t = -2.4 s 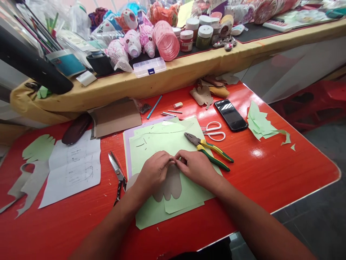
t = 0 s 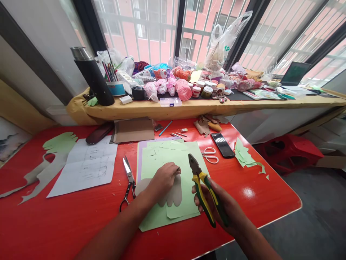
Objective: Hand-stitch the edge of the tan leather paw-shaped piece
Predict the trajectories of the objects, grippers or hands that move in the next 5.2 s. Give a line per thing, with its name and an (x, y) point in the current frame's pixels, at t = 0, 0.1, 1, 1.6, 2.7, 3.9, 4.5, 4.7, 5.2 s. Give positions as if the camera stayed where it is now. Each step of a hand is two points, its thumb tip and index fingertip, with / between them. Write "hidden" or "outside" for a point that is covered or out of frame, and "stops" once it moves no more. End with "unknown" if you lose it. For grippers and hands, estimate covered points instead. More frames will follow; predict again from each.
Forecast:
yellow and green pliers: (203, 185) (200, 185) (185, 175) (187, 174) (192, 168) (193, 160) (193, 177) stops
right hand: (208, 179)/(193, 181) (205, 182)/(192, 174) (189, 183)/(182, 164) (190, 183)/(183, 165) (192, 178)/(189, 159) (194, 172)/(189, 148) (194, 186)/(189, 165) (194, 189)/(189, 167) (193, 190)/(187, 168)

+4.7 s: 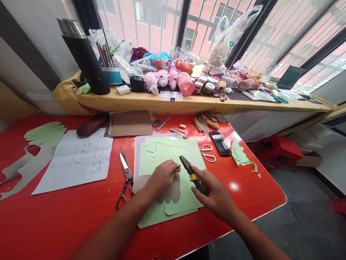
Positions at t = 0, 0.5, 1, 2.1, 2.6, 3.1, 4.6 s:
yellow and green pliers: (194, 177) (192, 178) (188, 175) (194, 176) (193, 162) (194, 171) (195, 175)
left hand: (178, 167)/(177, 175) (177, 167)/(178, 174) (177, 167)/(184, 170) (177, 167)/(177, 175) stops
right hand: (195, 187)/(190, 165) (193, 188)/(188, 166) (191, 185)/(183, 163) (195, 186)/(190, 163) (195, 172)/(189, 149) (196, 180)/(191, 159) (196, 183)/(189, 161)

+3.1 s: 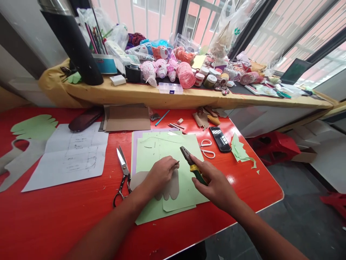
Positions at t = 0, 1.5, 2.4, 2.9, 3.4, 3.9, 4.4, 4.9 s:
yellow and green pliers: (195, 168) (195, 172) (200, 172) (198, 164) (196, 159) (201, 160) stops
tan leather paw-shaped piece: (164, 186) (164, 186) (164, 186) (164, 186) (164, 186) (160, 178) stops
thin metal hole punch: (177, 162) (178, 163) (181, 164) (175, 161) (171, 162) (160, 152) (152, 155) (155, 158)
left hand: (176, 164)/(177, 171) (177, 164)/(178, 171) (177, 164)/(178, 171) (176, 163)/(177, 169) (176, 161)/(178, 164) (167, 155)/(167, 156) (158, 156)/(160, 155) (156, 157)/(161, 159)
right hand: (196, 177)/(191, 156) (197, 181)/(190, 158) (197, 178)/(191, 156) (200, 171)/(196, 155) (197, 164)/(194, 153) (177, 166)/(174, 159) (169, 159)/(165, 160) (170, 160)/(168, 164)

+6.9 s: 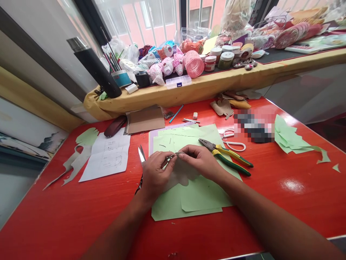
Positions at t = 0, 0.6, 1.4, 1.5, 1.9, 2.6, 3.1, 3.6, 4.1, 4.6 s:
thin metal hole punch: (168, 159) (168, 157) (166, 157) (166, 156) (165, 157) (164, 159) (166, 157) (165, 159) (168, 163) (161, 158)
left hand: (174, 157)/(175, 157) (173, 157)/(172, 156) (175, 157)/(172, 159) (175, 156)/(172, 159) (176, 158)/(172, 160) (175, 158)/(173, 161) (176, 157)/(175, 161) (176, 158)/(176, 162) (178, 163)/(178, 167) (169, 156)/(169, 164)
right hand: (179, 154)/(178, 157) (179, 158)/(174, 159) (178, 158)/(174, 161) (178, 158)/(174, 160) (178, 156)/(175, 158) (179, 157)/(175, 154) (179, 158)/(176, 160) (179, 159)/(178, 160) (181, 150)/(182, 153) (185, 147)/(184, 150)

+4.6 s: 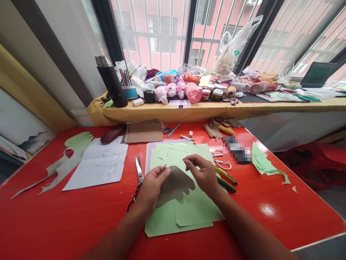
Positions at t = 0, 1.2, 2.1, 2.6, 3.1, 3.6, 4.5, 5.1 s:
tan leather paw-shaped piece: (174, 184) (176, 189) (176, 190) (196, 209) (217, 246) (196, 243) (196, 208) (196, 208)
large black-handled metal scissors: (140, 180) (140, 180) (140, 180) (140, 180) (138, 185) (133, 188) (191, 143) (167, 167)
thin metal hole punch: (163, 169) (170, 172) (170, 172) (173, 191) (179, 226) (168, 209) (162, 170) (153, 156)
left hand: (172, 167)/(169, 175) (178, 173)/(175, 175) (178, 173)/(175, 175) (189, 197)/(188, 196) (200, 249)/(208, 238) (190, 219)/(191, 213) (170, 164)/(171, 165) (166, 157)/(169, 163)
right hand: (185, 160)/(184, 163) (179, 170)/(179, 174) (178, 171)/(179, 176) (174, 168)/(175, 174) (145, 197)/(146, 186) (144, 197)/(149, 193) (198, 152)/(200, 154) (181, 174)/(177, 169)

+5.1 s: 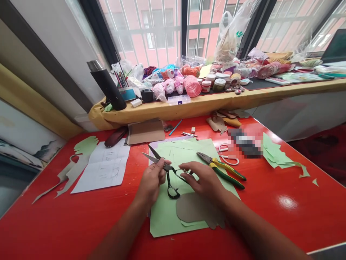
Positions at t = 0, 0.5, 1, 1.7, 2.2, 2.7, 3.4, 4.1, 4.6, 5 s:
tan leather paw-shaped piece: (198, 209) (198, 209) (198, 209) (198, 209) (198, 209) (214, 209) (215, 209) (178, 181) (171, 175) (163, 173)
large black-handled metal scissors: (167, 168) (165, 167) (178, 164) (205, 150) (207, 149) (212, 147) (211, 149) (200, 153) (180, 168) (177, 171)
thin metal hole punch: (151, 158) (146, 163) (164, 159) (152, 144) (151, 147) stops
left hand: (165, 157)/(170, 163) (161, 156)/(166, 161) (166, 159)/(169, 160) (153, 144)/(153, 144) (204, 185)/(204, 180) (211, 188)/(212, 186) (215, 187)/(220, 182) (173, 164)/(171, 161) (162, 159)/(160, 159) (153, 156)/(153, 157)
right hand: (183, 174)/(179, 169) (176, 186)/(170, 169) (186, 180)/(179, 167) (206, 159)/(201, 144) (211, 155)/(205, 143) (217, 152)/(210, 140) (214, 156)/(207, 141) (204, 163)/(199, 147) (185, 187)/(180, 166) (185, 187)/(176, 171)

